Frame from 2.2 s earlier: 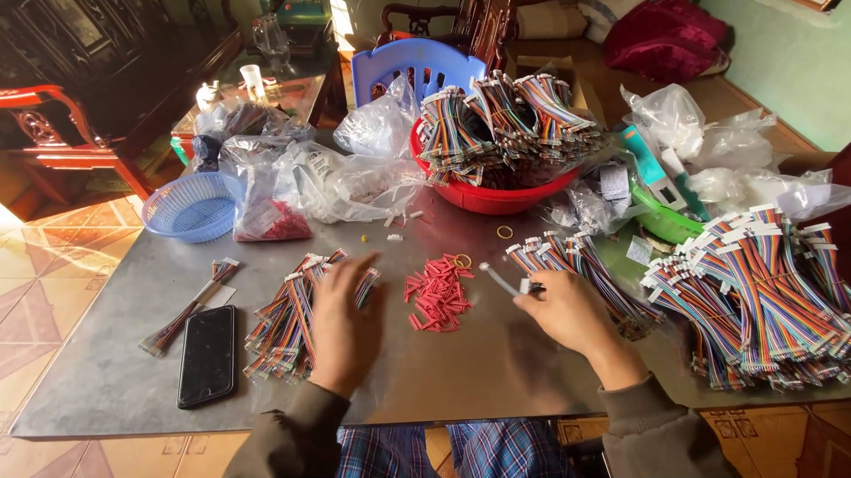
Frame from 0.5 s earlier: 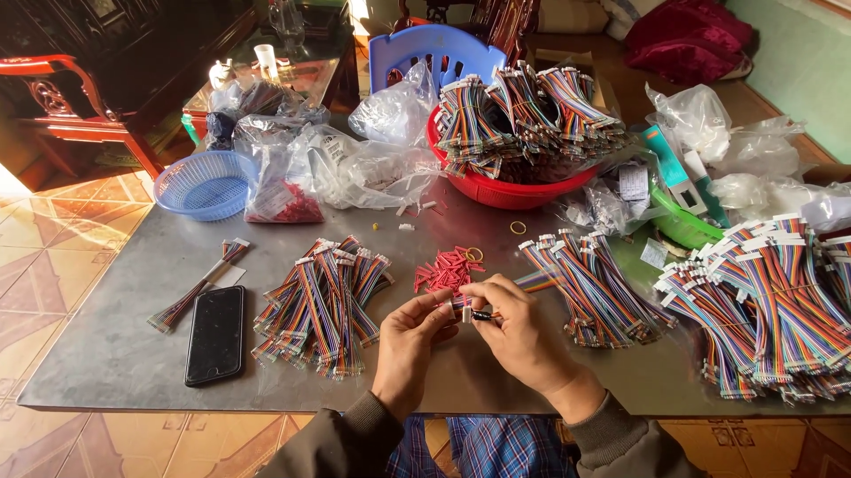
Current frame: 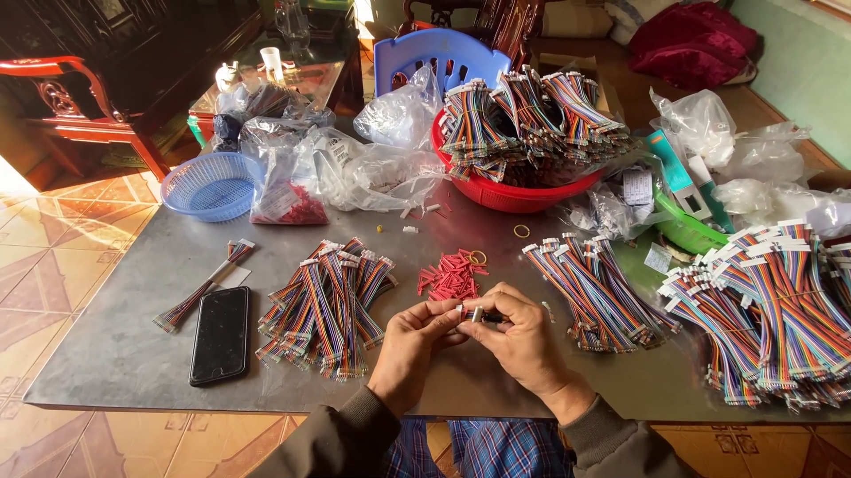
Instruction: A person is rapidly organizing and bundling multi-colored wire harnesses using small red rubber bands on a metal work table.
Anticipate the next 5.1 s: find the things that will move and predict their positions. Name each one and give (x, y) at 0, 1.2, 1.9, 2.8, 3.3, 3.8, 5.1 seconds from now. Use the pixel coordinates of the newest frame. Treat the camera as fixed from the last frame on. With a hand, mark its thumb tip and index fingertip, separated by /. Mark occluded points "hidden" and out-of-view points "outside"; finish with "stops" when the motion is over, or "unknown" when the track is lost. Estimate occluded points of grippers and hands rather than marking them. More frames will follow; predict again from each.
small black tool with white connector tip: (487, 315) (473, 318) (499, 316) (541, 287) (480, 306) (489, 304) (498, 298)
rainbow wire harness: (500, 311) (498, 300) (463, 306) hidden hidden hidden hidden
rainbow wire harness: hidden hidden hidden (500, 287) (455, 253) (460, 269) (473, 266)
left hand: (459, 313)/(461, 306) (461, 317)/(462, 312) (440, 300)/(443, 292) (443, 291)/(456, 276) (422, 287)/(427, 276) (431, 296)/(437, 282) (427, 295)/(427, 285)
right hand: (462, 326)/(464, 307) (479, 323)/(496, 337) (469, 321)/(486, 336) (518, 297)/(530, 300) (457, 318)/(467, 312) (481, 309)/(473, 299) (491, 304)/(476, 296)

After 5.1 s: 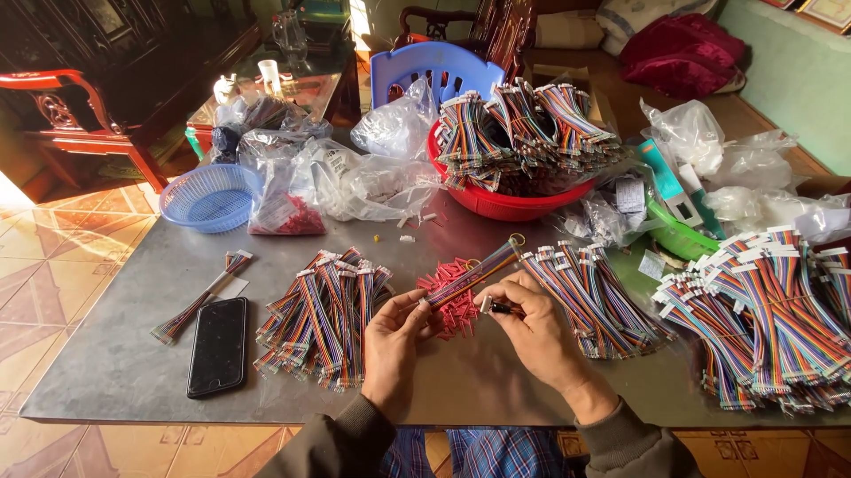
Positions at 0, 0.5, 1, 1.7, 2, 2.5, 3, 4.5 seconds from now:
small black tool with white connector tip: (496, 307) (488, 318) (469, 334) (480, 321) (481, 322) (467, 319) (468, 329) (602, 286)
rainbow wire harness: (471, 275) (498, 297) (507, 313) (492, 313) (495, 316) (492, 311) (494, 308) hidden
left hand: (425, 304)/(425, 295) (442, 317)/(445, 301) (451, 320)/(451, 311) (454, 323)/(453, 316) (453, 324)/(454, 317) (448, 321)/(448, 311) (460, 328)/(460, 321) (371, 283)/(328, 240)
right hand: (489, 313)/(474, 305) (470, 321)/(462, 313) (477, 335)/(451, 314) (458, 333)/(453, 314) (456, 334)/(461, 322) (450, 340)/(448, 301) (468, 334)/(481, 345) (588, 302)/(598, 306)

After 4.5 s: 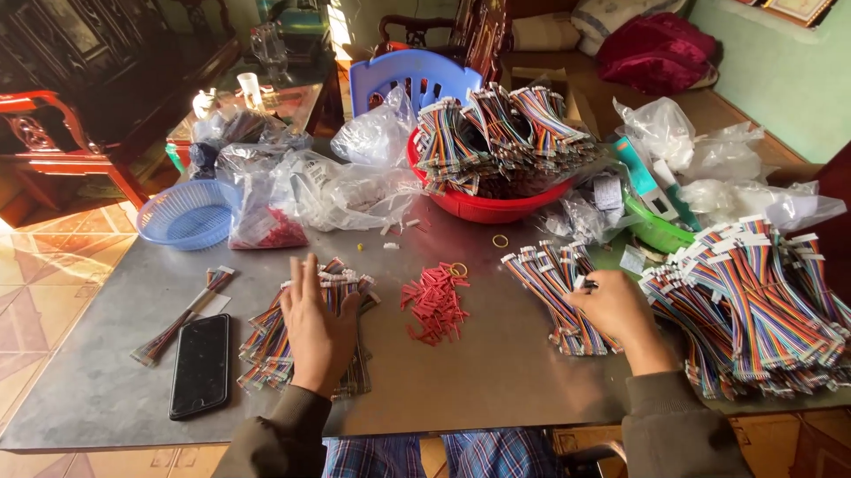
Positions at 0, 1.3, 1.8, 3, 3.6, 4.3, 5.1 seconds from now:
small black tool with white connector tip: (585, 283) (474, 326) (470, 323) (461, 320) (462, 330) (462, 332) (605, 272)
rainbow wire harness: hidden (470, 310) (479, 293) (484, 309) (487, 313) (436, 323) (369, 313)
left hand: (354, 292)/(308, 251) (411, 312)/(408, 303) (428, 322)/(430, 307) (435, 324)/(436, 312) (448, 334)/(449, 327) (412, 307)/(419, 288) (393, 300)/(388, 276)
right hand: (572, 299)/(582, 302) (471, 330)/(471, 325) (458, 331)/(442, 319) (456, 324)/(473, 342) (466, 334)/(479, 348) (429, 340)/(423, 333) (587, 282)/(615, 298)

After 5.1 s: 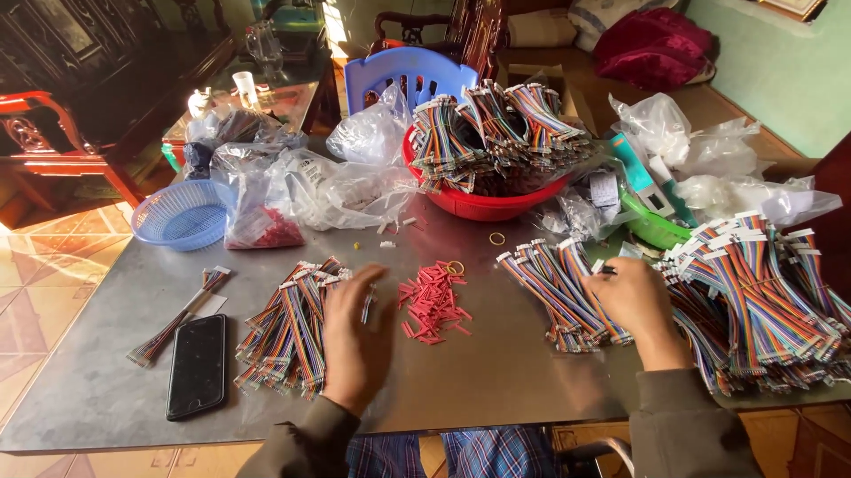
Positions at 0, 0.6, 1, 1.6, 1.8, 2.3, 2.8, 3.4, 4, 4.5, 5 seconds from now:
small black tool with white connector tip: (604, 268) (476, 320) (466, 327) (470, 315) (464, 323) (469, 319) (459, 313) (454, 328) (478, 305) (556, 274) (515, 296)
rainbow wire harness: hidden (407, 320) (443, 280) (470, 295) (470, 302) (461, 312) (470, 301) (470, 306) (445, 314) (411, 320) (373, 327)
left hand: (392, 298)/(386, 273) (354, 287)/(358, 274) (391, 306)/(389, 291) (430, 321)/(433, 307) (435, 323)/(438, 306) (442, 324)/(442, 317) (432, 323)/(430, 313) (445, 327)/(443, 322) (428, 317)/(428, 311) (368, 297)/(354, 263) (450, 328)/(435, 273)
right hand: (586, 278)/(614, 294) (461, 333)/(471, 332) (455, 335)/(447, 338) (453, 322)/(449, 313) (458, 329)/(444, 306) (445, 335)/(448, 320) (451, 322)/(454, 327) (456, 332)/(474, 345) (462, 324)/(473, 309) (539, 287)/(553, 285) (496, 312)/(504, 317)

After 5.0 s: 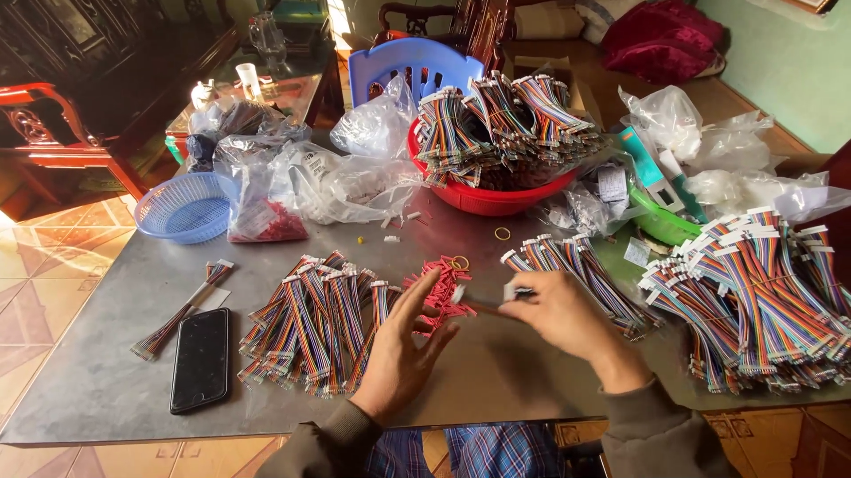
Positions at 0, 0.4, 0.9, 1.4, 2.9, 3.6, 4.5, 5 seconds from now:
small black tool with white connector tip: (519, 292) (458, 329) (469, 314) (474, 311) (490, 305) (463, 322) stops
rainbow wire harness: (485, 304) (425, 270) (419, 260) (473, 279) (460, 290) (472, 297) (466, 311) (479, 300)
left hand: (454, 324)/(438, 269) (379, 287)/(378, 276) (389, 292)/(387, 280) (430, 313)/(431, 298) (429, 306)/(430, 296) (439, 317)/(439, 305) (437, 318)/(437, 309) (441, 320)/(440, 313)
right hand: (499, 308)/(508, 313) (439, 342)/(444, 336) (459, 322)/(462, 323) (465, 318)/(448, 306) (469, 311)/(473, 309) (463, 328)/(448, 309) (444, 334)/(434, 307) (461, 328)/(479, 342)

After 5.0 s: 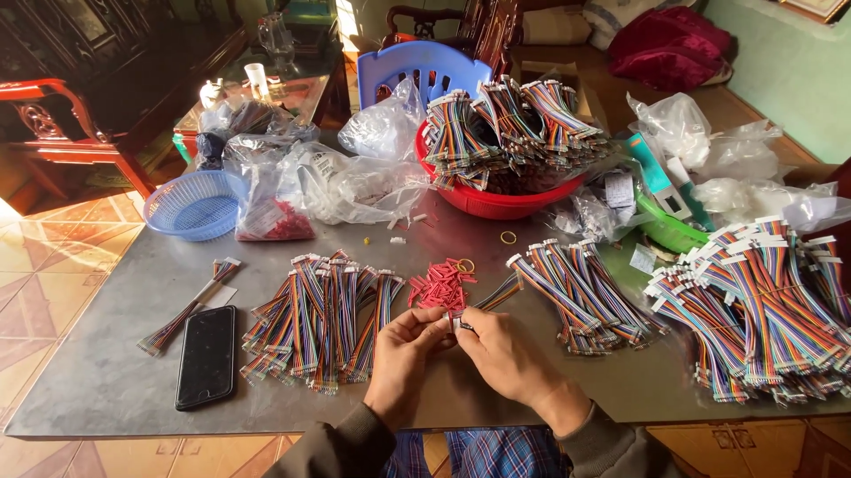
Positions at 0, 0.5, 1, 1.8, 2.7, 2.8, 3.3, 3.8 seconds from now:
small black tool with white connector tip: (461, 324) (464, 325) (480, 316) (530, 294) (493, 306) (492, 308) (491, 308) (524, 288)
rainbow wire harness: (489, 301) (491, 301) (452, 303) hidden hidden hidden (377, 301) (377, 301)
rainbow wire harness: hidden hidden hidden (490, 301) (434, 263) (440, 265) (461, 268) (485, 315)
left hand: (446, 321)/(444, 314) (458, 329)/(459, 321) (428, 308)/(426, 295) (448, 314)/(426, 262) (391, 284)/(391, 271) (390, 287)/(387, 271) (415, 305)/(414, 293) (456, 330)/(455, 320)
right hand: (465, 330)/(483, 344) (474, 333)/(490, 344) (449, 325)/(475, 340) (515, 311)/(522, 314) (479, 316)/(490, 311) (478, 318)/(490, 316) (479, 318)/(470, 315) (492, 303)/(481, 289)

